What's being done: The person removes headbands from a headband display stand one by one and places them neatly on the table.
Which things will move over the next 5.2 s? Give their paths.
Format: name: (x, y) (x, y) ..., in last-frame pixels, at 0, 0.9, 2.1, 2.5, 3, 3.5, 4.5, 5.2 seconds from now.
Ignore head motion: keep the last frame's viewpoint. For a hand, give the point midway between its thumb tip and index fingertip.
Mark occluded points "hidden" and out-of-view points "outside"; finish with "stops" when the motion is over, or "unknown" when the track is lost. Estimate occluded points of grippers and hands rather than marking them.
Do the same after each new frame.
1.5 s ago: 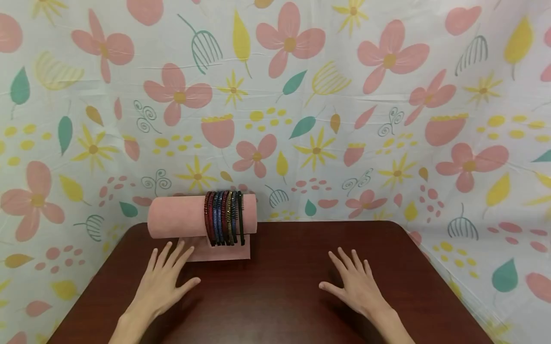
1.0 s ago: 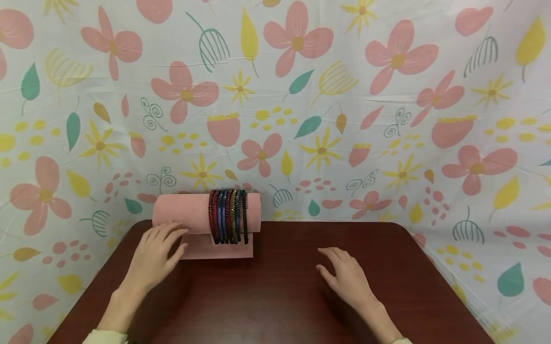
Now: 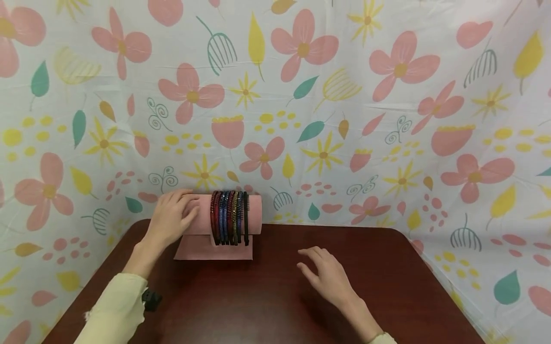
right hand: (307, 259) (295, 255) (268, 238) (260, 235) (254, 230) (252, 227) (258, 227) (267, 226)

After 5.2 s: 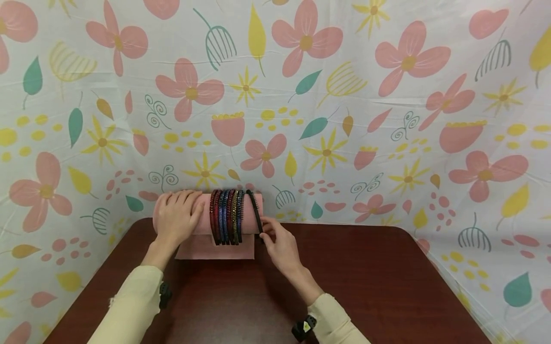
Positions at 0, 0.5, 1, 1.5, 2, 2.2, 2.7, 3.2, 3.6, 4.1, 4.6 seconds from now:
black headband: (257, 212) (261, 211) (267, 207) (276, 214) (284, 224) (284, 229) (283, 238) (280, 244) (277, 250) stops
right hand: (269, 226) (274, 226) (279, 225) (284, 232) (286, 241) (286, 244) (282, 251) (276, 257) (273, 261) (274, 263) (272, 254)

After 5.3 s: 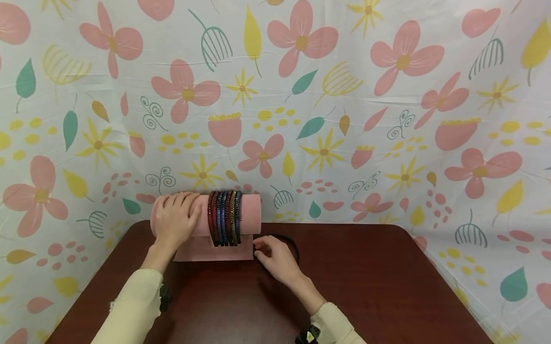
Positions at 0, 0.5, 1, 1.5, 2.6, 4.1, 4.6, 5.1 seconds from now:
blue jeweled headband: (238, 217) (238, 217) (238, 217) (238, 217) (247, 214) (262, 212) (277, 215) (291, 220)
right hand: (263, 248) (257, 244) (251, 242) (249, 241) (261, 237) (277, 234) (283, 237) (293, 239)

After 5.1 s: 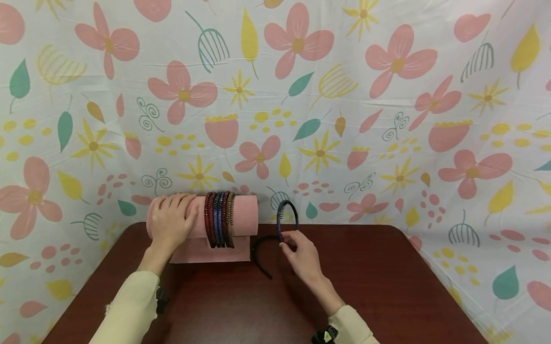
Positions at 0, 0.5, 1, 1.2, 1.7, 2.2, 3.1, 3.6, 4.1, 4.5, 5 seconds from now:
blue jeweled headband: (288, 221) (298, 225) (307, 231) (309, 233) (313, 238) (314, 242) (315, 249) stops
right hand: (289, 240) (299, 243) (308, 248) (310, 249) (313, 254) (314, 258) (313, 263) (311, 260) (302, 253) (293, 242) (281, 233)

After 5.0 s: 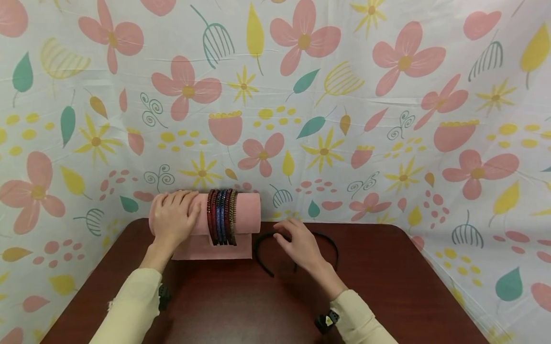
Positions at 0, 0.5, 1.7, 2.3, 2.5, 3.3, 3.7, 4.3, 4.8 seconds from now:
gold jeweled headband: (232, 217) (232, 217) (232, 217) (231, 216) (231, 216) (238, 215) (247, 215) (264, 212) (278, 216)
right hand: (284, 232) (271, 224) (241, 217) (239, 214) (239, 214) (244, 214) (252, 213) (267, 213) (281, 216)

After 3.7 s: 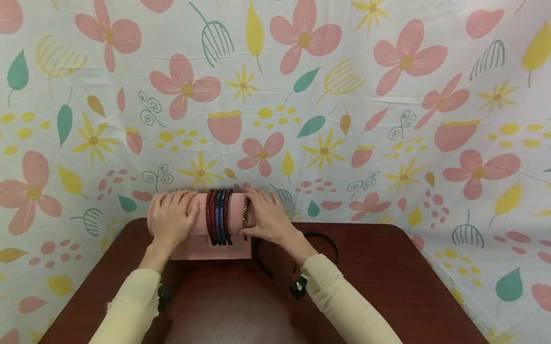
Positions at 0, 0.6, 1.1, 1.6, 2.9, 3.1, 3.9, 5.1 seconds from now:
gold jeweled headband: (246, 215) (263, 212) (278, 216) (291, 221) (333, 241) (340, 243) (353, 252) (360, 256)
right hand: (251, 213) (267, 213) (281, 216) (295, 218) (333, 230) (339, 233) (350, 241) (355, 240)

